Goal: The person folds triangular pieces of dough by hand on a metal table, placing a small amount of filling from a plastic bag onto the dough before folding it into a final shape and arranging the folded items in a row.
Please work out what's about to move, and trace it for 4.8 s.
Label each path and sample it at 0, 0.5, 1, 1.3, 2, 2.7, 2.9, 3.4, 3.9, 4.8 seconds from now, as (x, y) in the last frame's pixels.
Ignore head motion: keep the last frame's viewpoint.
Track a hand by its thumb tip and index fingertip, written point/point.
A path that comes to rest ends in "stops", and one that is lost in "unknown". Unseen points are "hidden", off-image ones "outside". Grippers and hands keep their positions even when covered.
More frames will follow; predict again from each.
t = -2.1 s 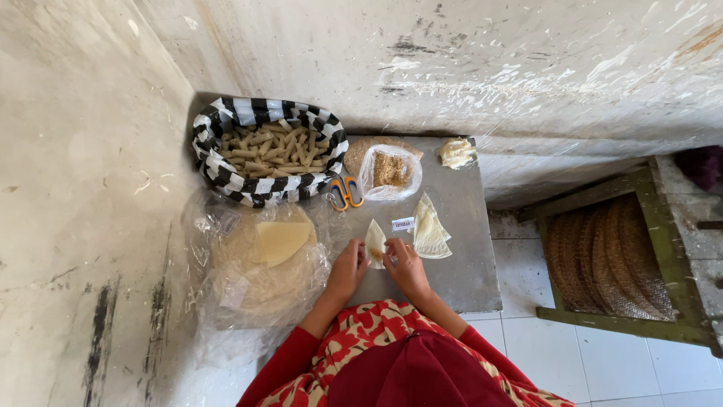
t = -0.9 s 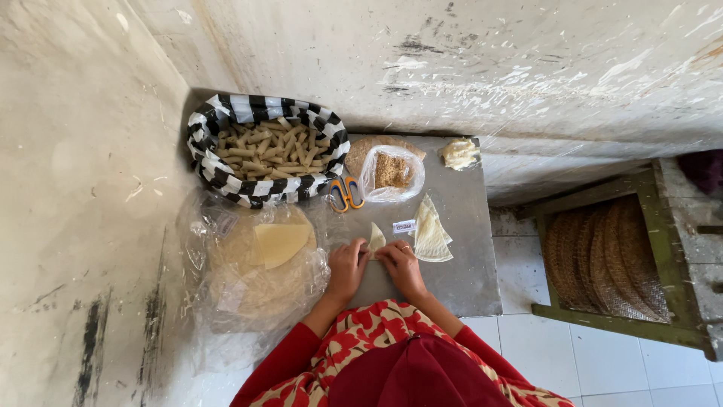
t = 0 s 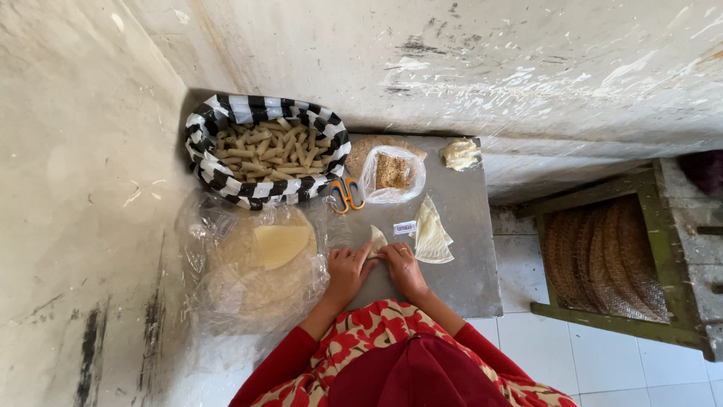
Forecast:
small white printed card scoop: (404, 227) (404, 227) (404, 227) (404, 227) (404, 227) (404, 227) (404, 227) (411, 211) (409, 176) (385, 221)
triangular dough wrapper: (430, 240) (430, 240) (430, 240) (430, 240) (430, 240) (430, 240) (430, 240) (432, 248) (431, 246) (372, 243)
left hand: (375, 261)/(372, 242) (371, 249)/(367, 247) (369, 247)/(361, 245) (369, 252)/(367, 248) (360, 249)/(357, 236) (406, 257)/(392, 246) (419, 259)/(404, 248) (423, 254)/(416, 248) (417, 253)/(413, 248) (357, 247)/(349, 237)
right hand: (384, 256)/(382, 251) (389, 254)/(384, 247) (382, 247)/(387, 241) (382, 254)/(381, 246) (390, 262)/(377, 234) (372, 192)/(370, 183) (397, 186)/(397, 177) (413, 207)/(416, 202) (412, 173)/(412, 169) (392, 221)/(389, 218)

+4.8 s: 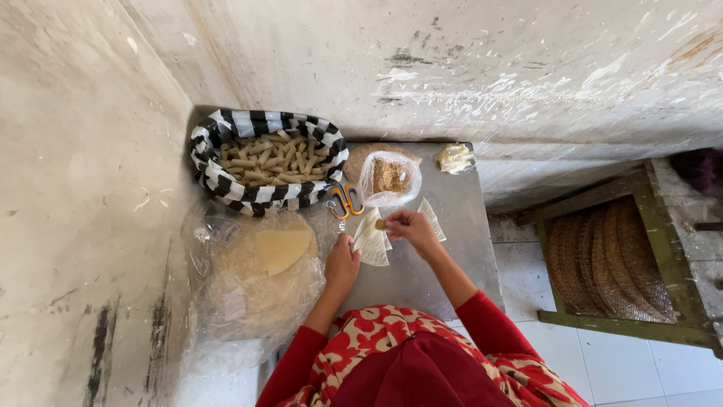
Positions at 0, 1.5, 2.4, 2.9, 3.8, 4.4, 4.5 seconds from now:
small white printed card scoop: (383, 224) (397, 179) (399, 188) (397, 186) (394, 182) (399, 187) (402, 192)
triangular dough wrapper: (372, 245) (373, 263) (382, 279) stops
left hand: (358, 251)/(350, 241) (359, 274)/(356, 232) (368, 286)/(357, 235) (369, 278)/(357, 235) stops
right hand: (390, 224)/(387, 221) (398, 177)/(399, 172) (401, 189)/(400, 186) (385, 239)/(375, 229) (395, 179)/(395, 177) (401, 183)/(400, 180) (410, 192)/(408, 189)

